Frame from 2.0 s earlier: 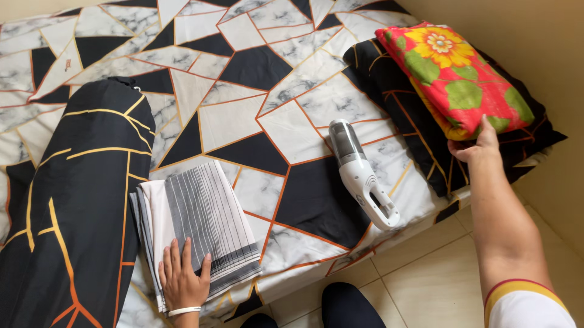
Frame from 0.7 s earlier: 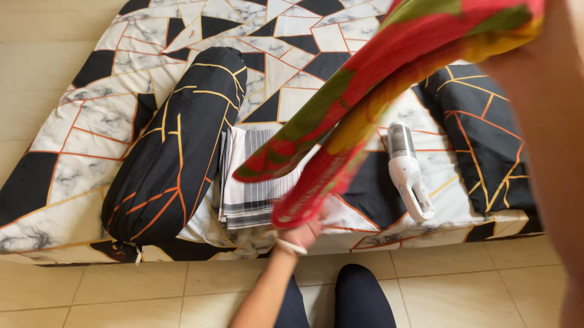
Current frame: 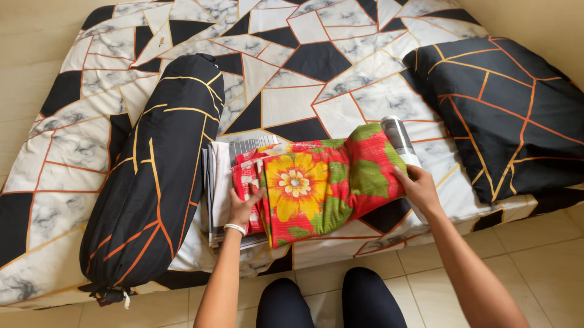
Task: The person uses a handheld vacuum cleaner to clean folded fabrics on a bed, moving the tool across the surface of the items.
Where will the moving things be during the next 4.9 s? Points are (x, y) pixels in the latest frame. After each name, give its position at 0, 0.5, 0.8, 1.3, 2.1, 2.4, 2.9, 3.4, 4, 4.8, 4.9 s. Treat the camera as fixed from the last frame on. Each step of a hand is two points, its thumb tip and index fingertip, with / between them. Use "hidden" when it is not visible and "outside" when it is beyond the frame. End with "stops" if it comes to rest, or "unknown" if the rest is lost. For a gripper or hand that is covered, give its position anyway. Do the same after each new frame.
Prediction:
white handheld vacuum cleaner: (410, 162) (414, 170) (423, 171) (465, 238) (361, 195) (312, 185) (282, 181) (273, 188) (266, 193) (263, 209) (263, 210)
left hand: (263, 192)/(236, 186) (284, 200)/(253, 192) (289, 194)/(266, 191) (260, 184)/(242, 176) (276, 190)/(252, 175) (273, 174)/(292, 168) (256, 168)/(278, 165) (249, 174)/(272, 172) (243, 181)/(267, 179) (241, 193)/(265, 192) (241, 195)/(265, 193)
right hand: (393, 173)/(392, 175) (414, 200)/(424, 188) (422, 208)/(432, 196) (453, 277)/(463, 273) (378, 242)/(372, 235) (326, 226)/(324, 218) (291, 208)/(289, 207) (277, 212)/(278, 217) (267, 222)/(265, 227) (264, 239)/(263, 245) (264, 240)/(264, 245)

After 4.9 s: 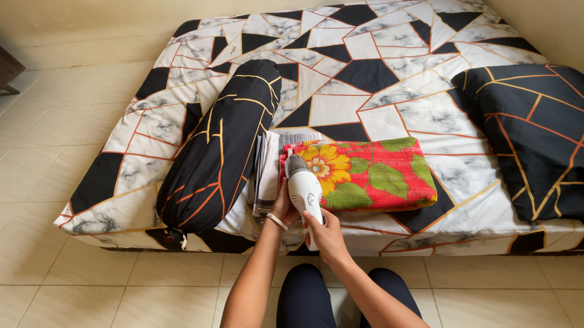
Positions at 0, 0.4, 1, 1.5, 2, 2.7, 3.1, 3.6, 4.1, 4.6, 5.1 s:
white handheld vacuum cleaner: (304, 193) (303, 198) (304, 208) (304, 219) (307, 227) (338, 246) (351, 246) (367, 245) (377, 245) (390, 243) (407, 242)
left hand: (285, 178)/(306, 180) (284, 183)/(305, 185) (284, 193)/(305, 194) (282, 203)/(305, 205) (283, 209)/(306, 209) (310, 225)/(334, 222) (322, 225)/(347, 226) (338, 223)/(364, 226) (348, 223)/(373, 226) (362, 219)/(388, 225) (377, 217)/(406, 226)
right hand: (305, 212)/(303, 218) (304, 218)/(302, 221) (307, 232)/(303, 235) (308, 246)/(305, 251) (310, 258)/(308, 264) (349, 285)/(341, 283) (364, 288)/(354, 285) (379, 285)/(369, 280) (388, 286)/(378, 281) (401, 283)/(392, 282) (416, 281)/(406, 279)

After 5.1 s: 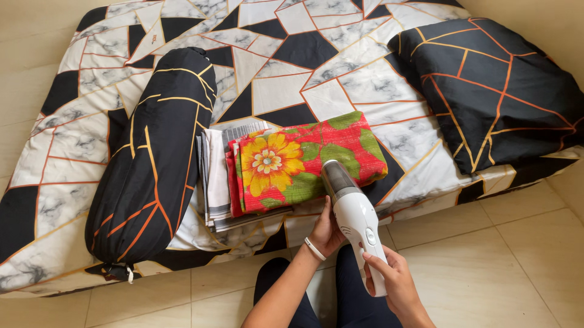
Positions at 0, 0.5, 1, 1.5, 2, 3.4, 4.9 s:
white handheld vacuum cleaner: (356, 216) (367, 214) (372, 213) (380, 212) (388, 210) (396, 147) (391, 162)
left hand: (327, 196)/(355, 200) (337, 194)/(366, 198) (343, 192)/(370, 196) (351, 190)/(378, 195) (358, 188)/(385, 193) (368, 130)/(393, 134) (363, 147)/(388, 149)
right hand: (366, 252)/(359, 251) (377, 249)/(369, 251) (385, 249)/(376, 248) (391, 250)/(384, 249) (400, 249)/(393, 249) (410, 169)/(403, 172) (406, 178)/(399, 183)

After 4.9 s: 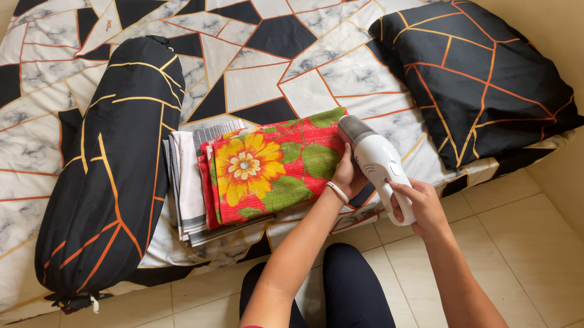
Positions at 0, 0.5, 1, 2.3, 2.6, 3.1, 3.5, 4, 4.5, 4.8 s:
white handheld vacuum cleaner: (378, 161) (386, 170) (392, 178) (406, 221) (410, 215) (355, 154) (346, 152) (346, 156) (352, 164) (356, 168)
left hand: (347, 143)/(374, 145) (354, 151)/(381, 153) (358, 158)/(386, 160) (372, 194)/(402, 196) (371, 188)/(404, 191) (326, 136)/(352, 137) (318, 136)/(344, 136) (319, 141)/(344, 141) (324, 147)/(352, 149) (327, 150)/(354, 152)
right hand: (394, 182)/(387, 186) (404, 193)/(397, 199) (411, 204)/(403, 209) (430, 263)/(417, 258) (433, 260)/(420, 254) (370, 182)/(365, 186) (357, 176)/(353, 180) (358, 180)/(356, 186) (367, 188)/(364, 195) (371, 192)/(367, 197)

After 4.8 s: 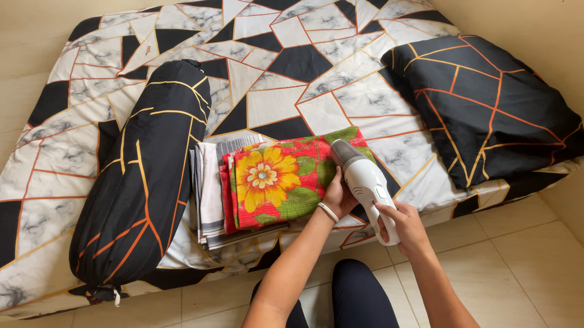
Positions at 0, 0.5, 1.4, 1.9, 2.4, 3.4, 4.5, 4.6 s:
white handheld vacuum cleaner: (365, 182) (367, 190) (374, 212) (377, 229) (372, 225) (331, 178) (352, 212) (354, 215)
left hand: (338, 166)/(364, 168) (339, 173)/(366, 174) (343, 192)/(373, 193) (346, 208)/(375, 209) (339, 203)/(369, 204) (307, 164)/(328, 162) (324, 194)/(353, 193) (324, 197)/(354, 196)
right hand: (379, 204)/(375, 209) (379, 213)/(375, 218) (387, 242)/(382, 245) (393, 266)/(388, 269) (389, 272)/(383, 269) (338, 201)/(338, 209) (367, 241)/(362, 244) (368, 246)/(363, 248)

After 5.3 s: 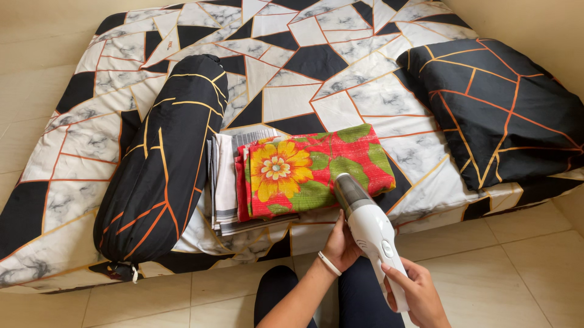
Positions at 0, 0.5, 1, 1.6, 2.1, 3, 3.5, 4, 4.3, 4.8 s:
white handheld vacuum cleaner: (371, 230) (360, 195) (342, 170) (348, 188) (359, 214) (371, 247) (342, 183) (333, 175) (335, 183) (340, 205)
left hand: (341, 209)/(371, 210) (332, 177)/(360, 177) (319, 156)/(343, 156) (323, 172)/(348, 170) (331, 194)/(359, 195) (339, 222)/(367, 225) (318, 168)/(341, 168) (308, 163)/(331, 162) (310, 168)/(337, 171) (315, 187)/(341, 188)
right hand: (386, 266)/(378, 268) (374, 235)/(368, 235) (350, 192)/(347, 200) (358, 211)/(354, 218) (371, 243)/(366, 249) (384, 286)/(381, 281) (351, 214)/(349, 225) (342, 194)/(339, 206) (345, 203)/(342, 215) (351, 230)/(346, 239)

